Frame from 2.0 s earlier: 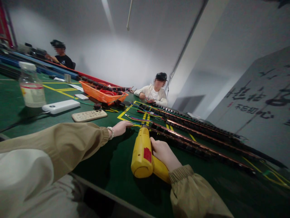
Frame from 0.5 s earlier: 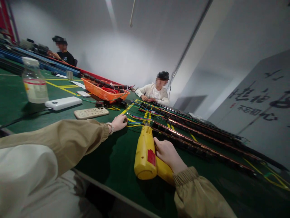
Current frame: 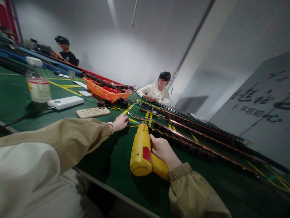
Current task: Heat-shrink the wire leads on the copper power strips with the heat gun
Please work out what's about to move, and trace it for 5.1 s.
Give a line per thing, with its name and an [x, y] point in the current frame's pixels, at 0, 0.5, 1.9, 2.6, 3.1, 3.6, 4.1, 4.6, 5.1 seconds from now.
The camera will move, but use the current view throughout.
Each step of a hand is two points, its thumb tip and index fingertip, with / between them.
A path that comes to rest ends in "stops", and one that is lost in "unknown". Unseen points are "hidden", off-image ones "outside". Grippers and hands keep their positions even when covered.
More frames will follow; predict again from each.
yellow heat gun: [143, 153] [143, 152] [128, 148] [143, 151] [140, 150] [127, 148] [127, 148] [135, 151] [146, 152]
right hand: [153, 146]/[150, 141] [152, 146]/[149, 138] [139, 142]/[137, 136] [151, 146]/[149, 139] [149, 144]/[147, 141] [137, 141]/[137, 139] [138, 142]/[137, 138] [145, 144]/[143, 141] [155, 147]/[153, 142]

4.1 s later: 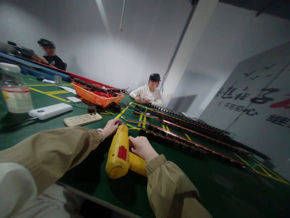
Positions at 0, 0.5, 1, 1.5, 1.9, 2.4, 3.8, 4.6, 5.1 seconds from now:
yellow heat gun: [120, 154] [129, 156] [141, 156] [140, 156] [127, 154] [122, 150] [139, 154] [125, 151] [149, 154]
left hand: [120, 122]/[122, 124] [120, 123]/[123, 123] [119, 123]/[122, 124] [119, 123]/[122, 124] [120, 125]/[122, 124] [120, 121]/[122, 119] [123, 116]/[123, 117] [122, 117]/[122, 120] [123, 124]/[125, 124]
right hand: [132, 147]/[131, 143] [139, 148]/[137, 145] [149, 149]/[147, 145] [152, 149]/[146, 130] [138, 147]/[134, 128] [134, 145]/[130, 126] [148, 148]/[144, 129] [136, 146]/[132, 127] [154, 149]/[153, 131]

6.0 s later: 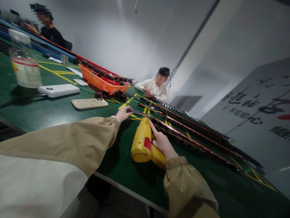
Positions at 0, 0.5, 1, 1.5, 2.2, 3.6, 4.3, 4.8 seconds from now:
yellow heat gun: [144, 143] [135, 139] [135, 139] [130, 137] [127, 135] [146, 141] [139, 138] [127, 133]
left hand: [133, 113]/[132, 112] [132, 111]/[133, 108] [131, 110]/[131, 110] [130, 109]/[131, 111] [131, 109]/[131, 108] [131, 108]/[131, 107] [130, 108]/[130, 107] [128, 107]/[130, 107]
right hand: [152, 139]/[151, 121] [145, 137]/[144, 118] [146, 138]/[145, 118] [142, 135]/[141, 116] [136, 133]/[138, 115] [154, 140]/[152, 135] [149, 138]/[147, 136] [138, 133]/[137, 131]

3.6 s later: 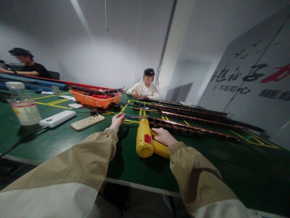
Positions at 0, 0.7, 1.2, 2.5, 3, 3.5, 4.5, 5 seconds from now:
yellow heat gun: [145, 140] [139, 139] [127, 138] [140, 139] [146, 140] [135, 139] [128, 139] [144, 139]
right hand: [152, 137]/[150, 133] [147, 136]/[145, 135] [137, 135]/[136, 134] [149, 135]/[148, 135] [153, 137]/[151, 136] [144, 136]/[143, 135] [138, 135]/[137, 134] [152, 136]/[150, 136]

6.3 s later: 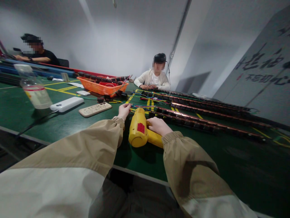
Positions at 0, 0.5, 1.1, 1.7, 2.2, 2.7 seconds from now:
yellow heat gun: [139, 129] [134, 128] [147, 129] [153, 131] [149, 131] [137, 129]
right hand: [149, 127]/[146, 125] [144, 125]/[143, 124] [156, 127]/[155, 127] [162, 128]/[160, 128] [159, 128]/[157, 127] [147, 126]/[146, 125]

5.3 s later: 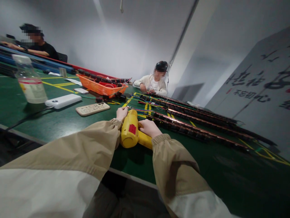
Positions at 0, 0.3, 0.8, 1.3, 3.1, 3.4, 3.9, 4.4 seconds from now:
yellow heat gun: [130, 130] [130, 130] [133, 131] [148, 141] [158, 141] [150, 160] [150, 163] [149, 165]
copper power strip with wire leads: [198, 130] [198, 130] [198, 130] [198, 130] [205, 128] [204, 132] [230, 150] [236, 154]
right hand: [140, 128]/[139, 126] [139, 128]/[139, 126] [143, 130]/[143, 129] [158, 139]/[156, 138] [165, 140]/[165, 139] [159, 152]/[158, 152] [156, 152]/[154, 149] unknown

